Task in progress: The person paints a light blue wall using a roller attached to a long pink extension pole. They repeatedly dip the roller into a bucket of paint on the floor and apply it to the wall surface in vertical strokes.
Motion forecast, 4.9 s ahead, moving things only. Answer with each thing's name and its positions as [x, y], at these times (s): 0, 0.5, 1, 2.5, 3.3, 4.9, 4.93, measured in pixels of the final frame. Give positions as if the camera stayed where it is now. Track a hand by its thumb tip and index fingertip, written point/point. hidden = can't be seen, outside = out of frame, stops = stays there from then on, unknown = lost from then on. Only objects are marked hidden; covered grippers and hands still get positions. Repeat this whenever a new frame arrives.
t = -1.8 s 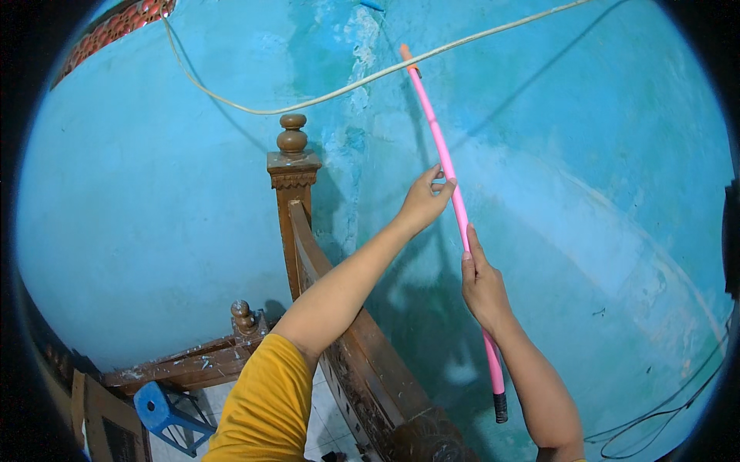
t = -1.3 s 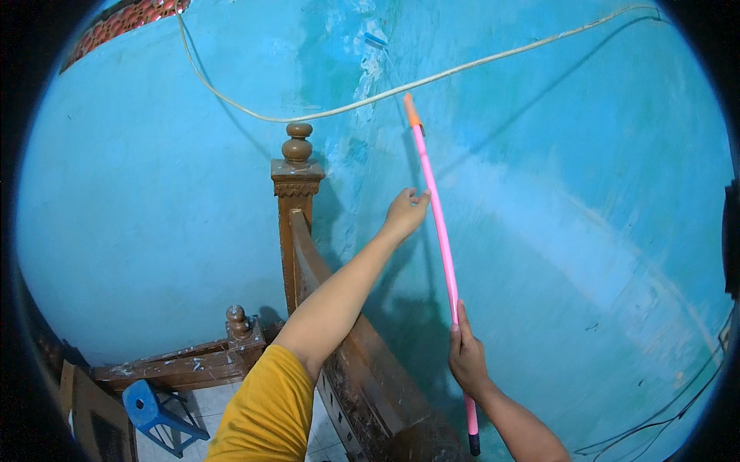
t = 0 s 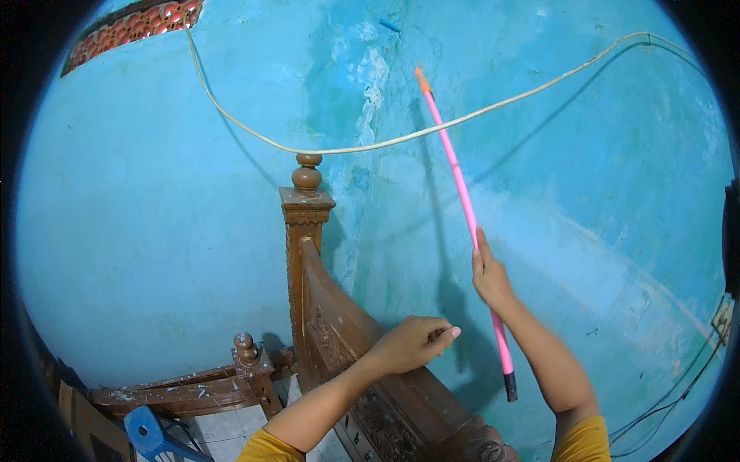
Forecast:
paint roller on pink extension pole: [458, 176] [466, 122] [456, 113] [455, 82] [441, 132] [418, 123] [419, 125]
left hand: [455, 333]/[442, 344] [461, 331]/[445, 345] [458, 331]/[444, 344] [468, 351]/[457, 355] [470, 355]/[452, 362] [467, 343]/[449, 353] [467, 343]/[449, 353]
right hand: [476, 251]/[481, 227] [484, 186]/[488, 167] [473, 181]/[478, 163] [473, 133]/[477, 116] [461, 220]/[469, 197] [433, 203]/[442, 184] [432, 201]/[441, 182]

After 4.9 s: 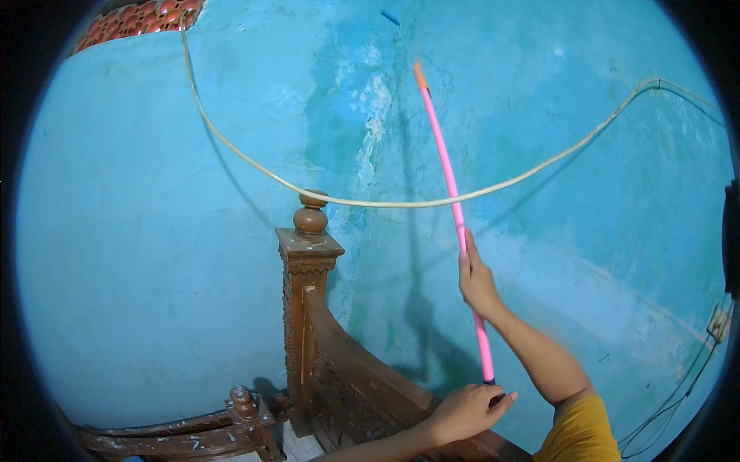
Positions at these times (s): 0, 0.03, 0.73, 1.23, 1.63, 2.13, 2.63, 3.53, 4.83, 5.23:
paint roller on pink extension pole: [446, 165] [447, 167] [466, 128] [470, 141] [471, 116] [471, 142] [472, 166] [489, 187] [515, 234] [511, 246]
left hand: [514, 395]/[492, 404] [514, 395]/[492, 404] [520, 397]/[497, 406] [515, 397]/[495, 405] [516, 399]/[496, 405] [519, 397]/[496, 407] [516, 393]/[493, 403] [508, 386]/[484, 397] [498, 383]/[478, 397] [501, 383]/[480, 398]
right hand: [463, 254]/[468, 232] [462, 252]/[468, 230] [483, 201]/[487, 184] [486, 212]/[489, 197] [489, 175]/[492, 156] [496, 222]/[499, 198] [507, 258]/[509, 232] [515, 282]/[517, 252] [546, 332]/[545, 306] [544, 331]/[543, 305]

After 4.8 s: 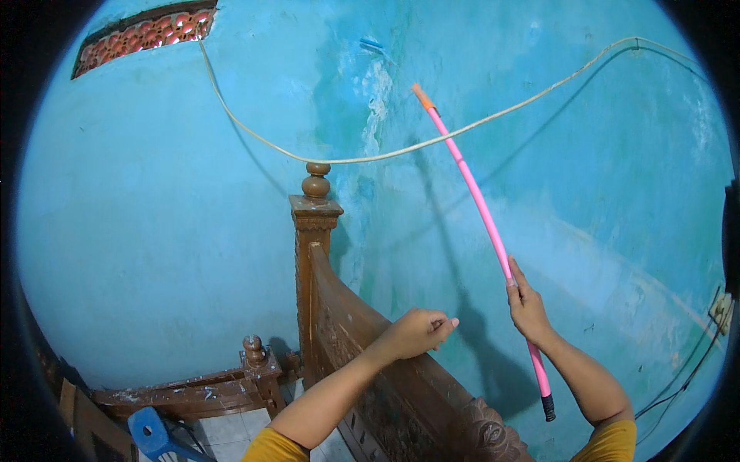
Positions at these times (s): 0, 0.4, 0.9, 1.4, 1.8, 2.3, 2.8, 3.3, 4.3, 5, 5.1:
paint roller on pink extension pole: [474, 188] [476, 201] [472, 279] [476, 252] [471, 297] [468, 273] [468, 258] [443, 293] [436, 252] [445, 256] [439, 273]
right hand: [509, 282]/[510, 258] [512, 284]/[512, 260] [510, 364]/[513, 339] [516, 341]/[517, 318] [513, 379]/[513, 358] [513, 365]/[514, 343] [519, 369]/[520, 344] [490, 395]/[493, 370] [472, 364]/[478, 338] [484, 361]/[488, 338] [478, 374]/[483, 351]

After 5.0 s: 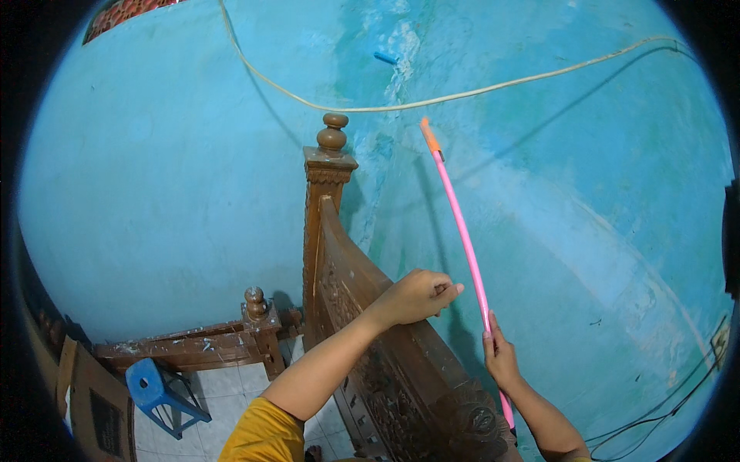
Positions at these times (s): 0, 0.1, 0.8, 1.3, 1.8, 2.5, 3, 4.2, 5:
paint roller on pink extension pole: [460, 222] [452, 238] [439, 235] [439, 220] [441, 201] [437, 180] [431, 236] [425, 214] [430, 174]
right hand: [486, 338]/[494, 314] [479, 352]/[487, 328] [470, 364]/[478, 340] [469, 356]/[478, 331] [470, 334]/[479, 309] [467, 320]/[476, 291] [463, 377]/[469, 354] [453, 349]/[459, 326] [460, 314]/[468, 287]

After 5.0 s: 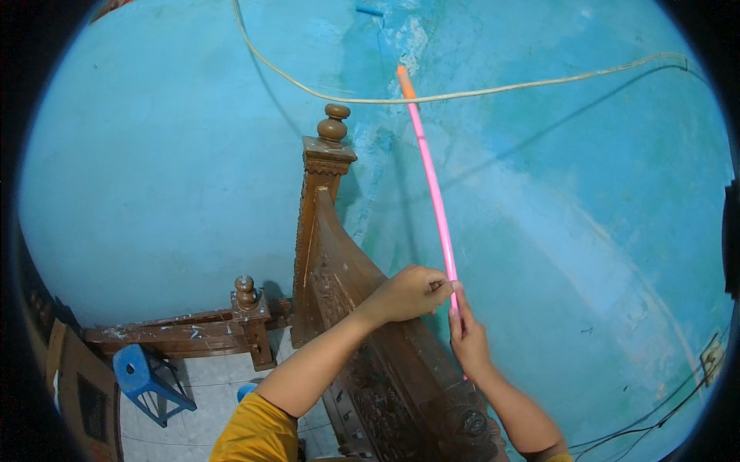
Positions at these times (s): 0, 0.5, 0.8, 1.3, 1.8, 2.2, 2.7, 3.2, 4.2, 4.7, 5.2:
paint roller on pink extension pole: [430, 171] [442, 212] [449, 193] [432, 237] [408, 261] [419, 247] [429, 242] [469, 193] [378, 260] [314, 410] [296, 453]
left hand: [456, 287]/[441, 297] [456, 285]/[438, 300] [455, 287]/[438, 299] [457, 289]/[442, 299] [456, 288]/[441, 298] [452, 288]/[440, 297] [456, 286]/[440, 298] [450, 273]/[441, 281] [291, 251]/[321, 246] [279, 400]/[297, 411] [295, 436]/[309, 446]
right hand: [452, 314]/[461, 287] [462, 349]/[469, 329] [469, 319]/[476, 297] [449, 360]/[456, 340] [438, 376]/[444, 357] [438, 382]/[443, 362] [445, 369]/[452, 349] [503, 328]/[510, 306] [577, 442]/[578, 406] outside outside

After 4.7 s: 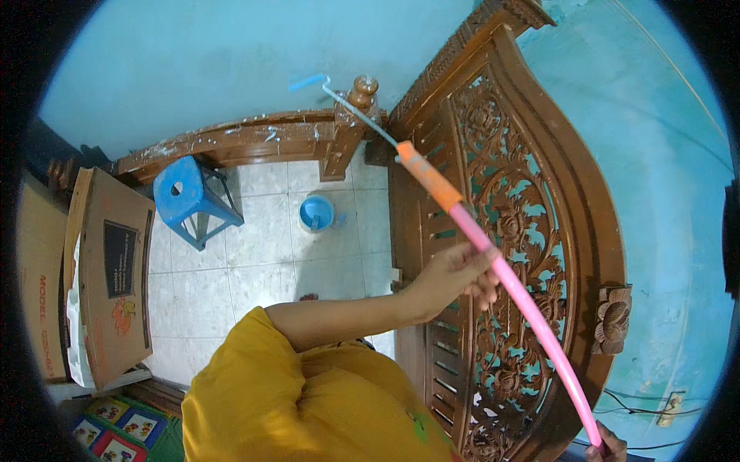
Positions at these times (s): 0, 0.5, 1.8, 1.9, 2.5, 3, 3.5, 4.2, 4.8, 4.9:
paint roller on pink extension pole: [499, 266] [434, 307] [370, 262] [370, 262] [383, 269] [383, 279] [369, 272] [373, 296] [391, 334] [394, 343]
left hand: [488, 253]/[495, 266] [416, 280]/[425, 293] [353, 234]/[358, 245] [353, 234]/[358, 245] [363, 239]/[367, 252] [366, 245]/[368, 258] [352, 238]/[356, 249] [357, 258]/[359, 270] [372, 287]/[372, 296] [374, 294]/[373, 303]
right hand: [588, 449]/[594, 432] [552, 435]/[555, 418] [410, 311]/[397, 287] [409, 311]/[396, 287] [439, 333]/[423, 301] [439, 349]/[424, 317] [408, 327]/[398, 300] [426, 388]/[421, 370] [439, 432]/[441, 429] [436, 441]/[439, 439]

